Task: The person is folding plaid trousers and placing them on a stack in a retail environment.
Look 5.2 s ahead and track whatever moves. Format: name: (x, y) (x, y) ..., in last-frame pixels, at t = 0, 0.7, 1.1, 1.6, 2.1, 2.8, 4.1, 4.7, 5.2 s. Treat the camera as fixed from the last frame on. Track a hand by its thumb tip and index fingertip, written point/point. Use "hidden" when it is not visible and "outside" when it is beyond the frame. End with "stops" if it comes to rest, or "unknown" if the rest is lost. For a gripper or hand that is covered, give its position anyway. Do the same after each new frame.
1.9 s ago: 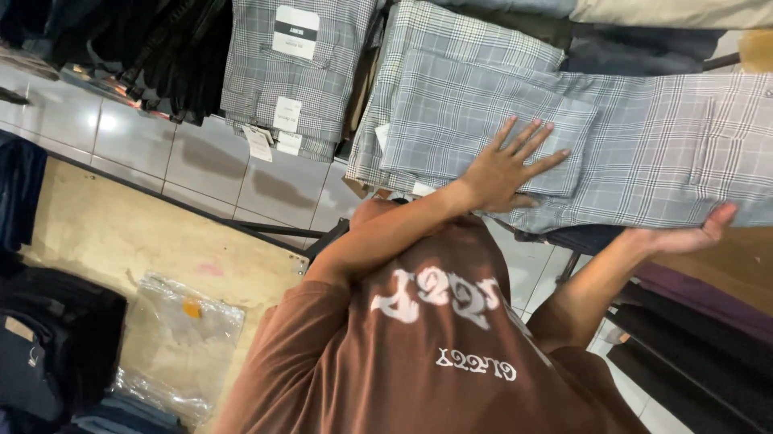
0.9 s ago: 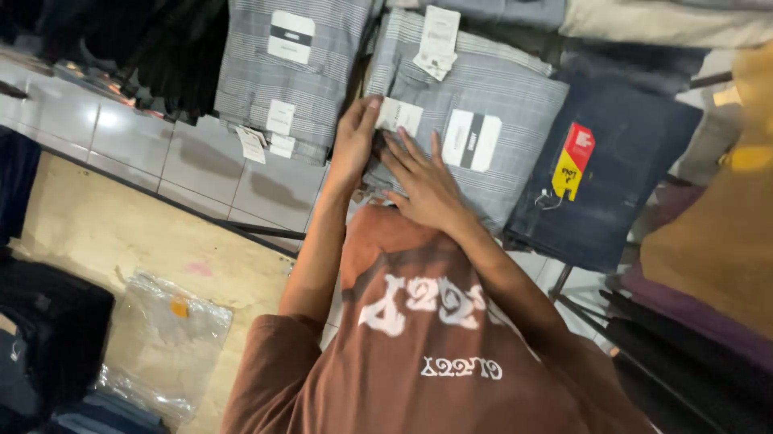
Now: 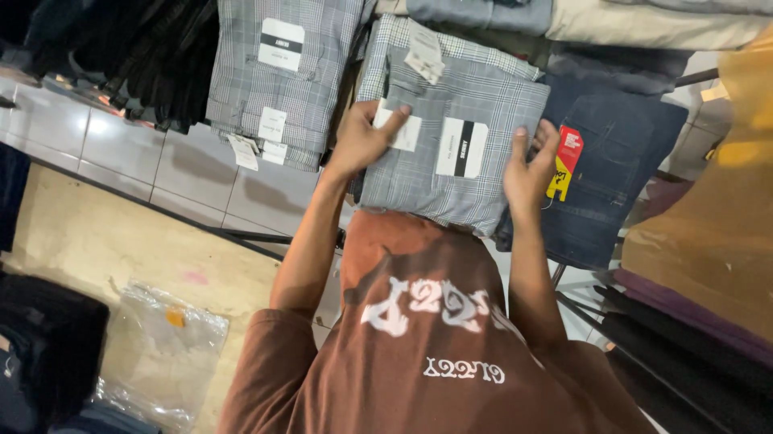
blue-grey fine plaid trousers: (457, 140) (413, 117) (393, 120) (394, 116) (388, 106) (380, 100) (441, 99) (445, 98) (445, 93)
left hand: (409, 114)/(394, 137) (379, 203)/(372, 188) (371, 194)/(380, 187) (379, 196)/(389, 202) (334, 178)/(346, 190) (312, 167)/(318, 190) (490, 192)/(476, 165) (480, 186)/(472, 175) (488, 188)/(474, 160)
right hand: (521, 131)/(543, 122) (461, 65)/(486, 54) (412, 32)/(437, 23) (433, 71)/(478, 57) (441, 44)/(475, 33) (380, 26)/(402, 8) (555, 54)/(543, 80) (543, 52)/(538, 77) (533, 67)/(556, 64)

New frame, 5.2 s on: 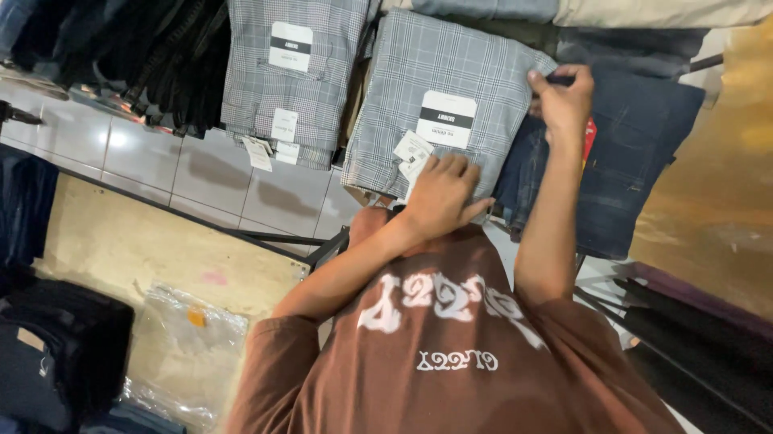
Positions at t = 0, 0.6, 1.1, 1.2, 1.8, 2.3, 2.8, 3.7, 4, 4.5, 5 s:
blue-grey fine plaid trousers: (442, 108) (455, 114) (459, 122) (461, 117) (445, 52) stops
grey and white plaid trousers: (290, 77) (290, 77) (290, 77) (290, 77) (290, 77) (261, 85) (281, 74) (475, 171) (476, 172) (492, 161) (487, 155)
left hand: (489, 200)/(474, 171) (433, 201)/(428, 153) (386, 159)/(381, 149) (379, 158)/(377, 152) (282, 154)/(289, 159) (239, 101)/(240, 99) (293, 83)/(246, 58) (302, 131)/(315, 131) (315, 104)/(327, 108) (331, 92)/(333, 63) (345, 73)/(333, 74)
right hand: (535, 77)/(558, 73) (537, 75)/(571, 60) (487, 162)/(491, 154) (479, 157)/(501, 145) (501, 151)/(541, 133) (318, 167)/(326, 129) (325, 91)/(302, 69) (638, 238)/(637, 215) (633, 191)/(640, 182) (626, 158)/(653, 146) (483, 136)/(494, 145)

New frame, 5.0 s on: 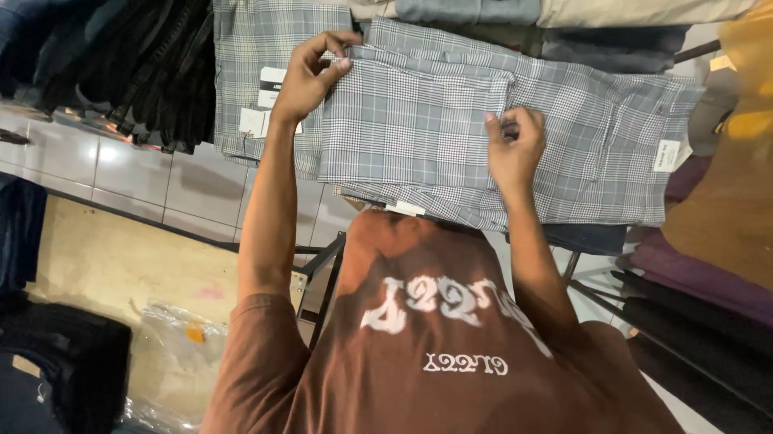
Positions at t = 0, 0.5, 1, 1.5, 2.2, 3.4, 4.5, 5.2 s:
grey and white plaid trousers: (495, 135) (509, 142) (502, 143) (448, 131) (396, 126) (382, 139) (377, 138) (422, 146)
left hand: (352, 65)/(341, 67) (373, 53)/(361, 53) (370, 68)/(355, 38) (299, 161)/(290, 148) (100, 102)/(119, 78) (110, 142)/(123, 119) (108, 159)/(112, 127) (158, 151)/(166, 120)
right hand: (489, 117)/(501, 124) (487, 117)/(506, 136) (488, 126)/(487, 123) (277, 158)/(236, 93) (433, 189)/(417, 177) (220, 148)/(189, 132) (344, 151)/(347, 102) (656, 159)/(657, 171)

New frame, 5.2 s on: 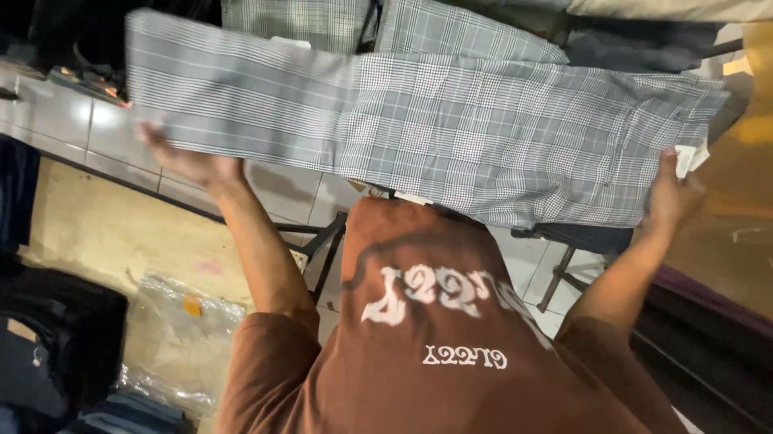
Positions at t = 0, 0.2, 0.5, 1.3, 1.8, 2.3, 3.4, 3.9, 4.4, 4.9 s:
grey and white plaid trousers: (429, 130) (443, 132) (426, 127) (423, 124) (420, 133) (407, 131) (505, 146) (514, 145) (520, 144) (528, 139)
left hand: (146, 129)/(155, 93) (182, 105)/(192, 79) (130, 117)/(134, 88) (144, 129)/(143, 99) (134, 133)/(130, 102) (126, 139)/(120, 107) (360, 117)/(337, 107) (354, 97)/(349, 109) (354, 90)/(369, 96) (349, 85)/(362, 89)
right hand: (671, 152)/(670, 164) (684, 153)/(701, 172) (713, 148)/(725, 159) (724, 71)/(742, 81) (348, 123)/(357, 62) (231, 73)/(225, 38) (506, 131)/(510, 127) (551, 135)/(567, 129) (673, 195)/(677, 191) (769, 131)/(768, 123)

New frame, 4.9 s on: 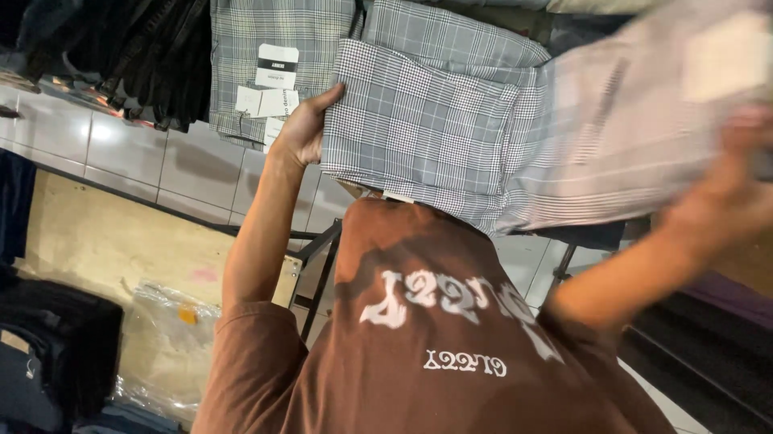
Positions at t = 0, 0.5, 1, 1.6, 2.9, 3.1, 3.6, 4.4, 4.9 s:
grey and white plaid trousers: (513, 135) (425, 123) (427, 129) (431, 122) (429, 107) (428, 106) (427, 103) (430, 104) (422, 108)
left hand: (338, 89)/(351, 93) (321, 89)/(346, 102) (382, 115)/(379, 77) (358, 94)/(326, 62) (362, 165)/(342, 156) (348, 167)/(343, 173) (349, 160)/(342, 149) (341, 130)/(332, 120) (273, 119)/(290, 123)
right hand: (744, 118)/(744, 110) (330, 177)/(338, 153) (490, 127)/(507, 120) (494, 88)/(508, 88) outside (424, 18)/(472, 8) (484, 9)/(524, 25) (506, 53)/(540, 44) (465, 126)/(473, 116)

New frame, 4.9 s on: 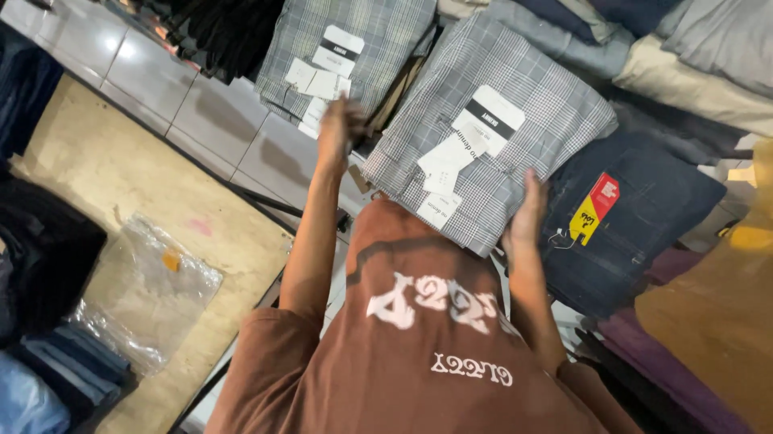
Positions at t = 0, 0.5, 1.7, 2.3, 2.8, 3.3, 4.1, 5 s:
grey and white plaid trousers: (486, 135) (470, 116) (470, 116) (470, 116) (470, 116) hidden hidden hidden
grey and yellow plaid trousers: (341, 58) (341, 58) (336, 59) (330, 50) (353, 28) (550, 160) (561, 169) (532, 149)
left hand: (343, 92)/(354, 102) (301, 101)/(287, 115) (318, 91)/(277, 70) (284, 54)/(274, 49) outside (358, 14)/outside (486, 180)/(511, 143) (375, 117)/(372, 29)
right hand: (529, 167)/(534, 161) (387, 157)/(407, 124) (341, 173)/(344, 137) (322, 143)/(334, 98) (371, 7)/outside (770, 274)/(765, 265) (546, 170)/(559, 197) (399, 16)/(402, 17)

